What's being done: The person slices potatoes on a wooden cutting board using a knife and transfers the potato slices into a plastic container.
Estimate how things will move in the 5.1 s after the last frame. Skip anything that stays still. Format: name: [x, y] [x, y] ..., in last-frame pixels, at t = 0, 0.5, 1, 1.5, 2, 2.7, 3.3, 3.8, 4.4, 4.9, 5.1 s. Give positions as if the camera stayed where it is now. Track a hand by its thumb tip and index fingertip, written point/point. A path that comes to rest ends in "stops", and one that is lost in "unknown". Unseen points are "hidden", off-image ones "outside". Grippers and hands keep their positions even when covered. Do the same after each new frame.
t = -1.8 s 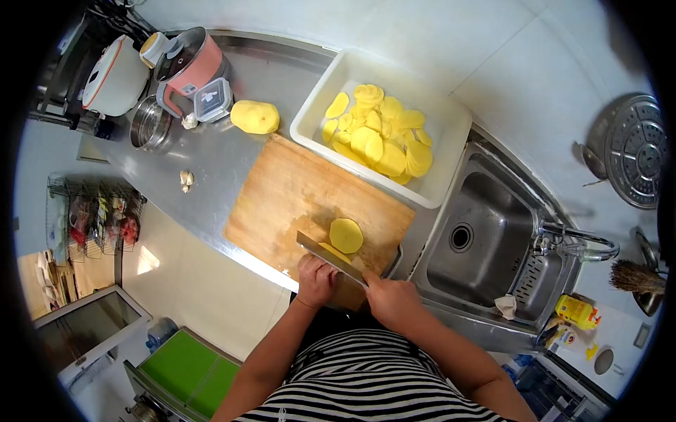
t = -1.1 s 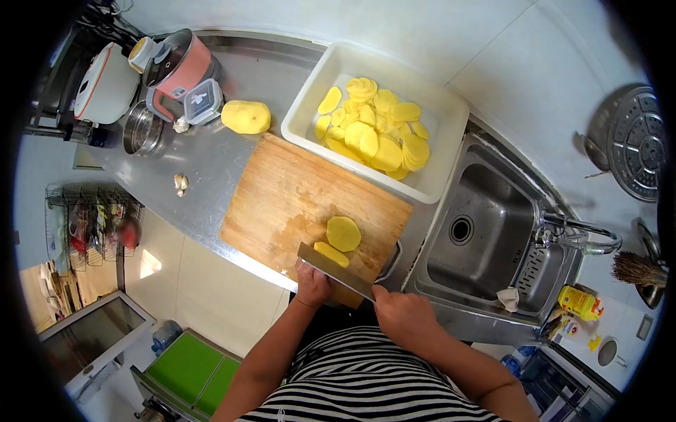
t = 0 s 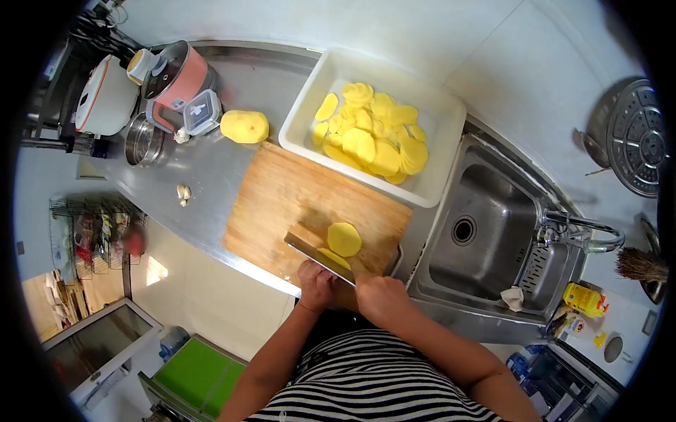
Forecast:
steel cleaver: [319, 258] [325, 260] [326, 258] [343, 280] [334, 273] [324, 262] [325, 253] [343, 279] [318, 264] [322, 262] [324, 262]
right hand: [364, 291]/[366, 289] [369, 293]/[372, 292] [366, 285]/[369, 281] [386, 313]/[387, 302] [376, 305]/[381, 303] [369, 292]/[370, 290] [361, 283]/[366, 279] [381, 311]/[384, 303] [365, 294]/[368, 293] [365, 297]/[367, 291] [365, 291]/[366, 291]

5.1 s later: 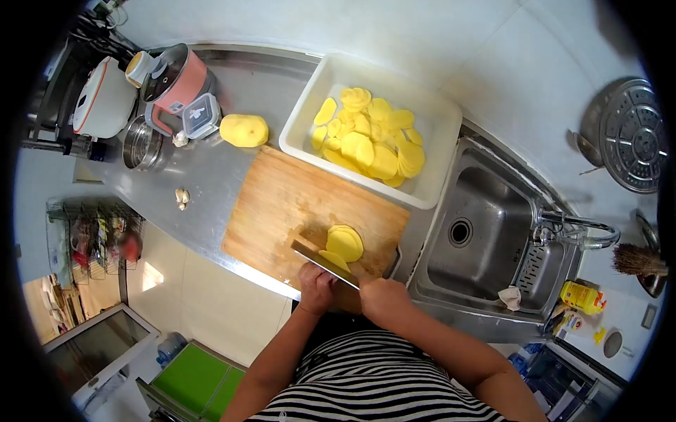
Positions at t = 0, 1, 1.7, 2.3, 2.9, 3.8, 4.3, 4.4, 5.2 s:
steel cleaver: [324, 264] [343, 279] [315, 264] [323, 263] [324, 261] [319, 266] [329, 267] stops
right hand: [365, 291]/[367, 292] [382, 307]/[384, 297] [364, 296]/[366, 295] [367, 295]/[369, 297] [356, 286]/[362, 280] [358, 295]/[365, 291] stops

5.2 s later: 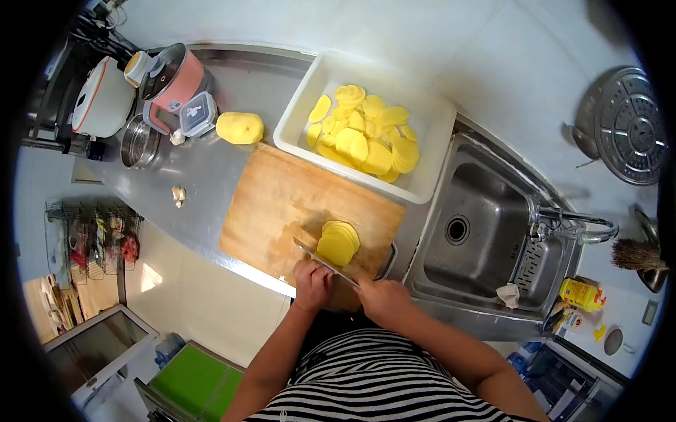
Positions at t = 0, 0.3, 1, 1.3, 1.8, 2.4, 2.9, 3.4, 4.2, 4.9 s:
steel cleaver: [325, 262] [338, 276] [335, 266] [331, 270] [338, 276] [328, 265] [307, 256] [307, 252] [333, 279] [311, 263]
right hand: [356, 290]/[360, 282] [371, 306]/[373, 295] [364, 296]/[370, 294] [365, 300]/[368, 290] [372, 305]/[377, 298] [360, 294]/[368, 295] [345, 284]/[348, 284] [341, 284]/[344, 276] [374, 312]/[371, 299] [354, 301]/[352, 292]

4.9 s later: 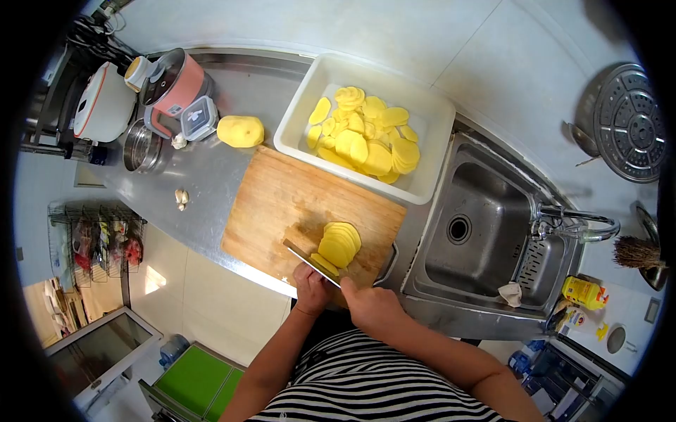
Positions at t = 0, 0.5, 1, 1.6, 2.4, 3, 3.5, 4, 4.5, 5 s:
steel cleaver: [313, 264] [307, 256] [309, 250] [335, 281] [322, 266] [307, 252] [308, 255] [330, 278] [333, 286] [319, 272]
right hand: [355, 301]/[353, 292] [343, 293]/[344, 285] [342, 282]/[342, 269] [367, 309]/[373, 305] [357, 299]/[359, 295] [332, 283]/[341, 280] [339, 288]/[343, 284] [361, 307]/[364, 300] [362, 313]/[370, 310] [357, 306]/[361, 302]

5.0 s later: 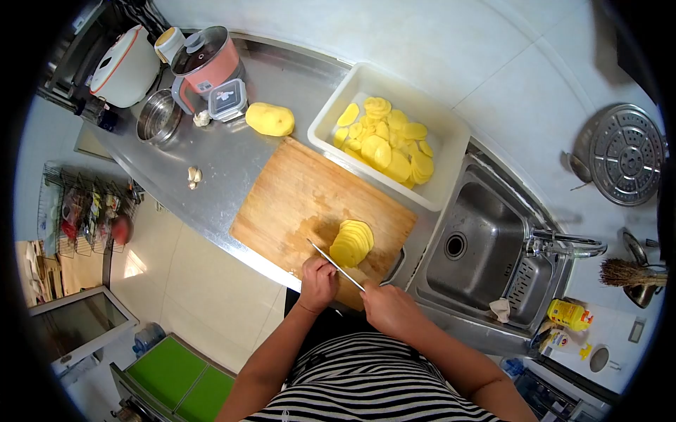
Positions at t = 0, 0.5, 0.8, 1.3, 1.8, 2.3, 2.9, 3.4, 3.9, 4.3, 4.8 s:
steel cleaver: [335, 265] [317, 246] [316, 244] [332, 266] [339, 272] [331, 265] [313, 249] [316, 248] [318, 258] [326, 267] [323, 263]
right hand: [370, 300]/[373, 298] [348, 285]/[350, 281] [344, 280]/[346, 279] [361, 295]/[368, 294] [366, 302]/[373, 301] [359, 295]/[368, 296] [342, 281]/[349, 279] [342, 279]/[349, 277] [351, 289]/[352, 279] [361, 300]/[361, 290] [357, 295]/[359, 292]

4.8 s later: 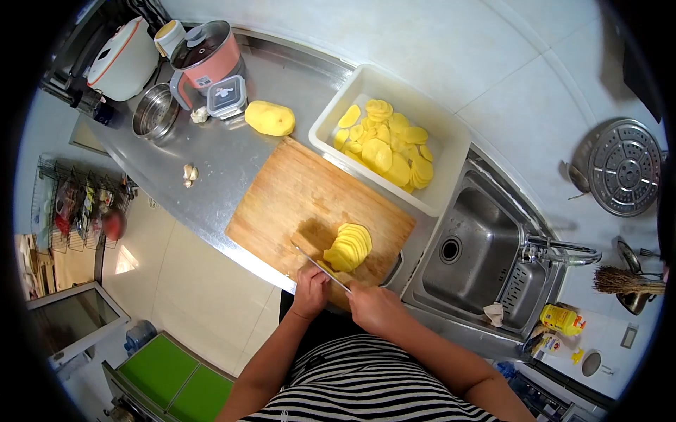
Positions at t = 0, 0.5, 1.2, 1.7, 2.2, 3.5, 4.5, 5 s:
steel cleaver: [321, 267] [312, 254] [318, 260] [329, 271] [323, 263] [311, 257] [375, 247] [391, 253]
peeled yellow potato: [321, 270] [321, 270] [321, 271] [321, 272] [319, 270] [320, 273] [327, 267] [350, 255]
left hand: [327, 276]/[326, 274] [328, 279]/[327, 276] [327, 277]/[328, 274] [328, 277]/[328, 275] [324, 275]/[324, 275] [324, 279]/[324, 276] [324, 285]/[319, 271] [358, 272]/[339, 234]
right hand: [356, 300]/[357, 296] [340, 288]/[345, 285] [346, 290]/[349, 285] [357, 299]/[362, 298] [350, 293]/[358, 293] [342, 289]/[346, 286] [383, 285]/[390, 288] [391, 282]/[392, 291]

